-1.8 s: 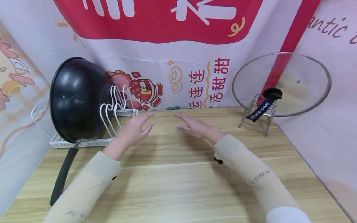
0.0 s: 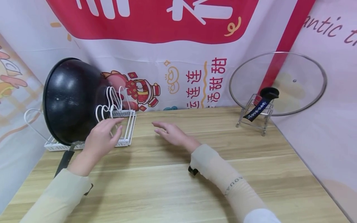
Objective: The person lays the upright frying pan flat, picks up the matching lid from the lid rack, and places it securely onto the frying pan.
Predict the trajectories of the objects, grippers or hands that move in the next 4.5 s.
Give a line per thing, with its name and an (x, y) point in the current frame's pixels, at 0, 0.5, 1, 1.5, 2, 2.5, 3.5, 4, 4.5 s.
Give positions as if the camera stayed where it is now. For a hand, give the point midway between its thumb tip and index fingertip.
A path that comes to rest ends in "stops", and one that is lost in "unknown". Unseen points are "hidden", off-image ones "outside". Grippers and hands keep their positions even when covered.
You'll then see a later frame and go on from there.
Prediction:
left hand: (120, 123) (112, 123) (108, 119) (107, 118) (108, 118) (110, 117) stops
right hand: (150, 126) (145, 127) (140, 131) (134, 134) (129, 136) (126, 137) (123, 139) stops

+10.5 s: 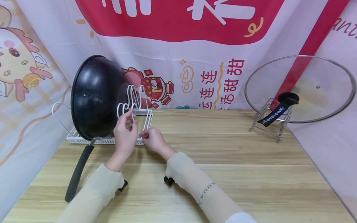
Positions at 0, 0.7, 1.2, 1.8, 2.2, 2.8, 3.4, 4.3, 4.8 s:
black frying pan: (98, 100) (100, 101) (102, 102) (103, 102) (104, 103) (105, 103) (106, 103) stops
left hand: (131, 114) (133, 116) (135, 117) (137, 117) (137, 117) (139, 118) stops
right hand: (139, 138) (140, 139) (142, 140) (143, 140) (144, 140) (145, 141) stops

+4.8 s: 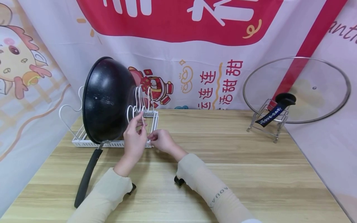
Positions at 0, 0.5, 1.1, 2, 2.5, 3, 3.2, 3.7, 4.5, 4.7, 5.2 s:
left hand: (141, 118) (142, 118) (143, 118) (144, 119) (144, 119) (145, 119) (144, 120) (144, 121) (143, 125) (140, 125) (134, 129)

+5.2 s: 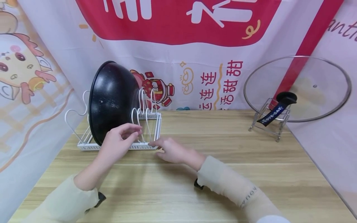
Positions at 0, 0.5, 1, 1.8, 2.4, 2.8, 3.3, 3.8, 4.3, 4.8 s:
left hand: (137, 131) (131, 136) (123, 141) (109, 147) (97, 151) (91, 149) (94, 152) (97, 153) (101, 155) (102, 155)
right hand: (149, 149) (146, 154) (137, 159) (129, 170) (121, 176) (117, 181) (112, 186) (107, 188) (103, 184) (101, 181)

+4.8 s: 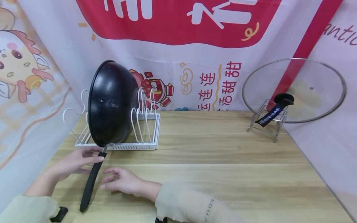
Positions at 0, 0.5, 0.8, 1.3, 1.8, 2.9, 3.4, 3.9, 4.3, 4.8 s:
left hand: (100, 154) (101, 156) (103, 157) (103, 160) stops
right hand: (100, 181) (93, 186) (90, 185) (88, 183) (86, 183) (85, 185) (85, 184) (85, 182) (86, 183) (87, 185)

